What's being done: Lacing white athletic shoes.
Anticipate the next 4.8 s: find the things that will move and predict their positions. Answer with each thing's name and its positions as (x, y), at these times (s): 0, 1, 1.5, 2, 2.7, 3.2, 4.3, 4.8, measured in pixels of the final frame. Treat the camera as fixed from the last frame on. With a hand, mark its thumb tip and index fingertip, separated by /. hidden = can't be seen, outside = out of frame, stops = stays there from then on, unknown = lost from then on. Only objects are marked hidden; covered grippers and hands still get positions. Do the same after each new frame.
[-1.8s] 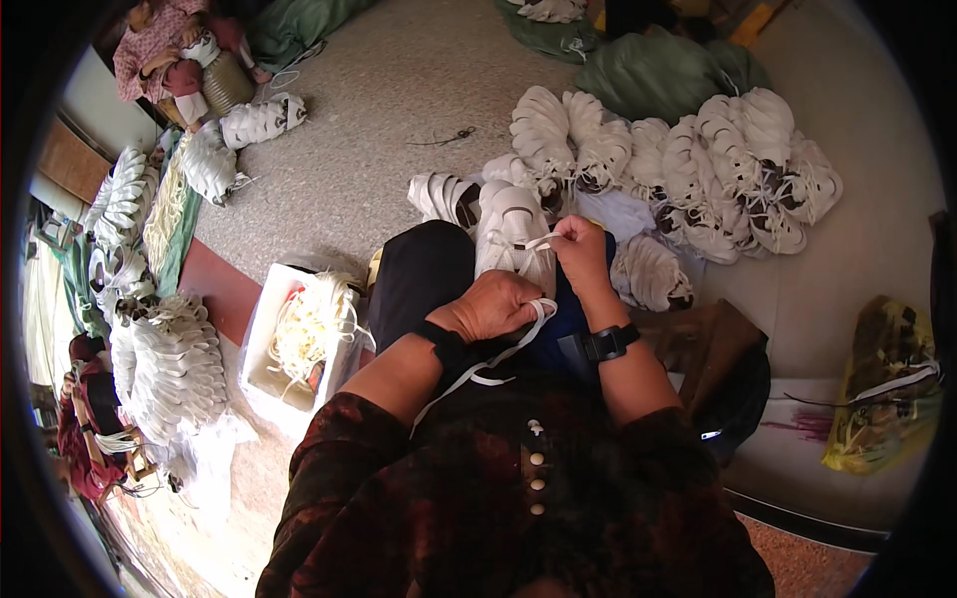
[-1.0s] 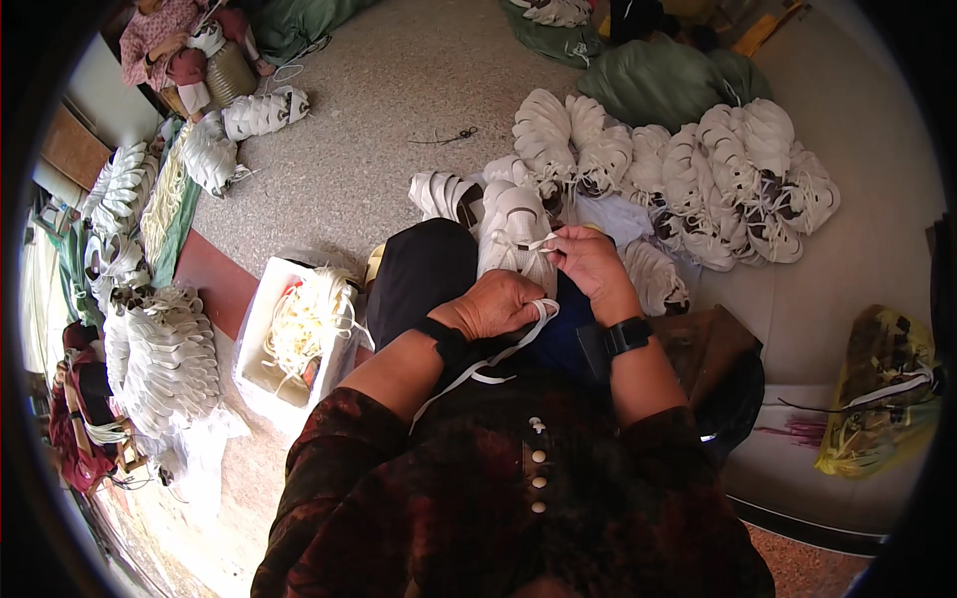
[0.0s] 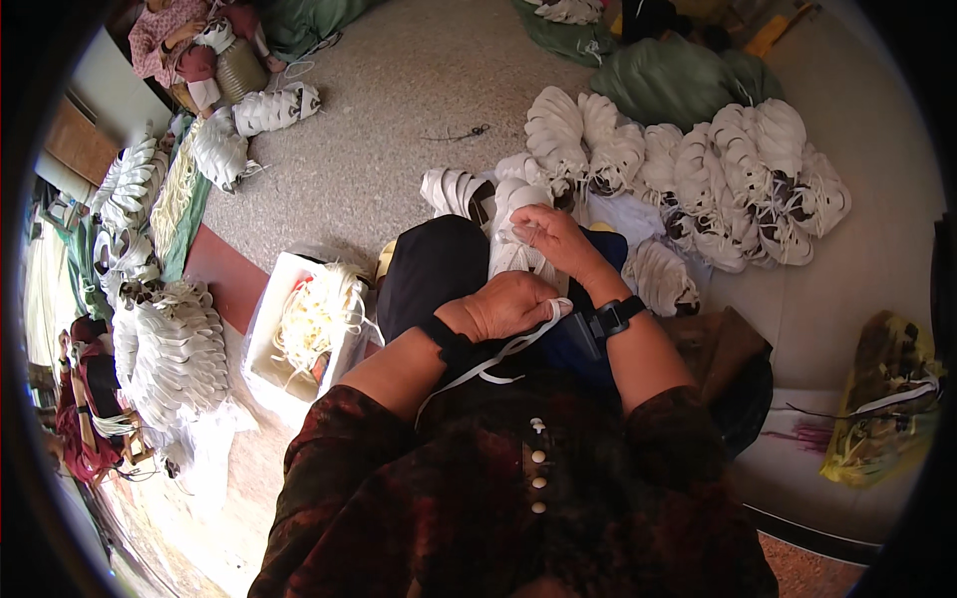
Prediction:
white athletic shoe: (519, 245) (525, 254) (528, 255) (528, 255) (531, 255) (534, 243) stops
white flat shoelace: (553, 309) (552, 311) (548, 301) (538, 290) (511, 256) (519, 272) stops
left hand: (563, 309)/(550, 311) (570, 408)/(568, 396) (579, 402)/(568, 389) (442, 310)/(450, 332) (408, 261)/(405, 258) (508, 249)/(511, 239) (511, 228)/(517, 221) (513, 236)/(508, 233)
right hand: (517, 232)/(520, 228) (546, 247)/(543, 238) (562, 277)/(561, 276) (635, 270)/(635, 287) (556, 284)/(565, 249) (533, 292)/(531, 264) stops

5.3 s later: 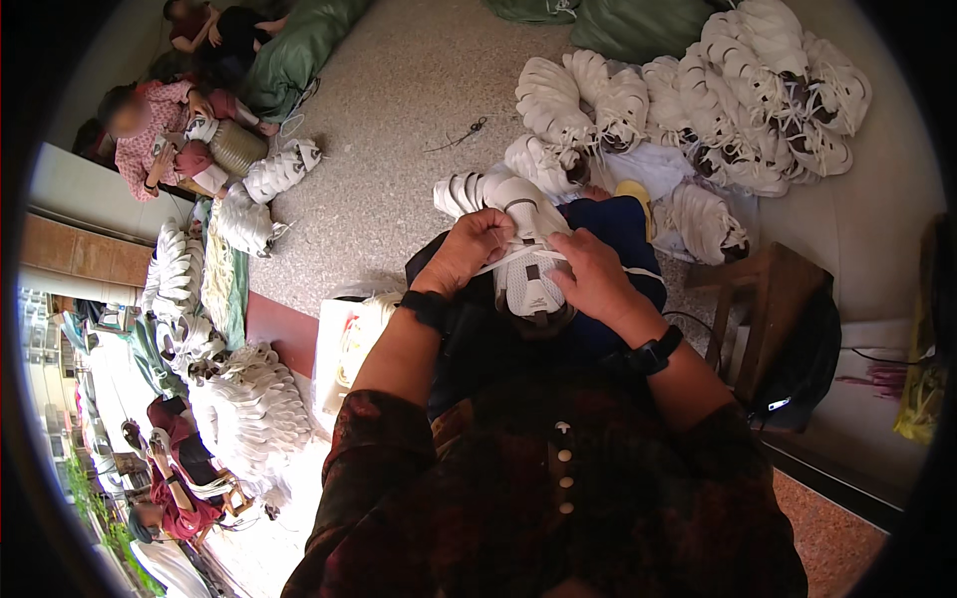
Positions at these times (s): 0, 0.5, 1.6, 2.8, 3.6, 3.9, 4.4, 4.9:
left hand: (513, 236)/(512, 238) (514, 243)/(514, 233) (503, 241)/(500, 242) (490, 242)/(486, 244) (475, 265)/(472, 265) (384, 301)/(383, 302) (287, 394)/(288, 400) (396, 321)/(395, 326)
right hand: (554, 272)/(555, 243) (561, 262)/(571, 257) (611, 255)/(603, 249) (563, 262)/(565, 250) (585, 248)/(582, 246) (667, 226)/(669, 225) (854, 221)/(856, 227) (741, 211)/(748, 216)

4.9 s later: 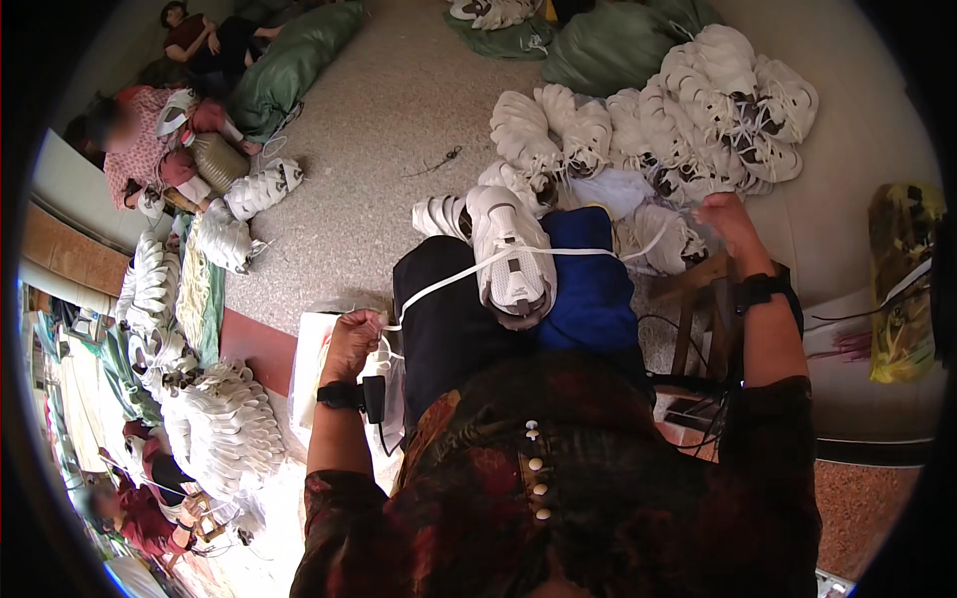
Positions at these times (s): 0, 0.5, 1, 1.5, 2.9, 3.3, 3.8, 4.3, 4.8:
left hand: (385, 318)/(383, 325) (493, 262)/(492, 260) (492, 258)/(490, 260) (527, 256)/(524, 260) (497, 249)/(494, 244) (500, 248)/(492, 250) (498, 269)/(496, 260) (494, 263)/(494, 257) (502, 260)/(495, 254)
right hand: (700, 215)/(708, 219) (541, 242)/(540, 240) (533, 241)/(541, 242) (539, 257)/(539, 249) (516, 255)/(510, 248) (524, 248)/(511, 242) (510, 255)/(511, 252) (506, 259)/(505, 255) (559, 313)/(557, 318)

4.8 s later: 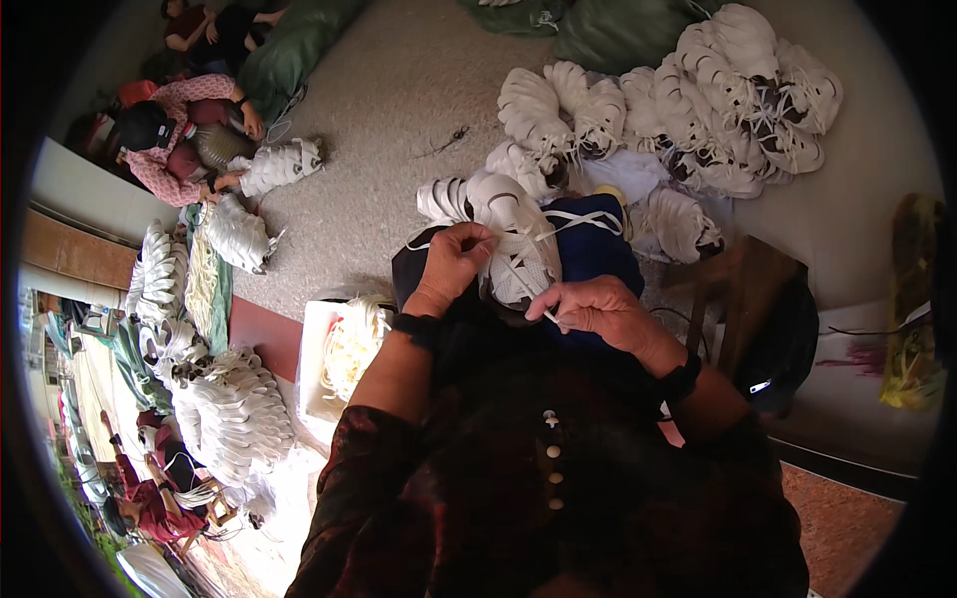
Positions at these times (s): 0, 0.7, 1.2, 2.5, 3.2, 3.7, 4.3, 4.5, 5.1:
left hand: (500, 252)/(492, 246) (312, 328)/(310, 324) (484, 234)/(477, 225) (475, 248)/(469, 254) (417, 272)/(407, 259) (493, 243)/(491, 230) (489, 233)/(492, 225) (485, 233)/(486, 227) (500, 257)/(489, 247)
right hand: (556, 315)/(554, 320) (723, 227)/(726, 234) (547, 222)/(545, 221) (552, 234)/(554, 247) (617, 238)/(625, 217) (533, 242)/(536, 221) (533, 242)/(535, 228) (537, 239)/(542, 229) (532, 229)/(535, 226)

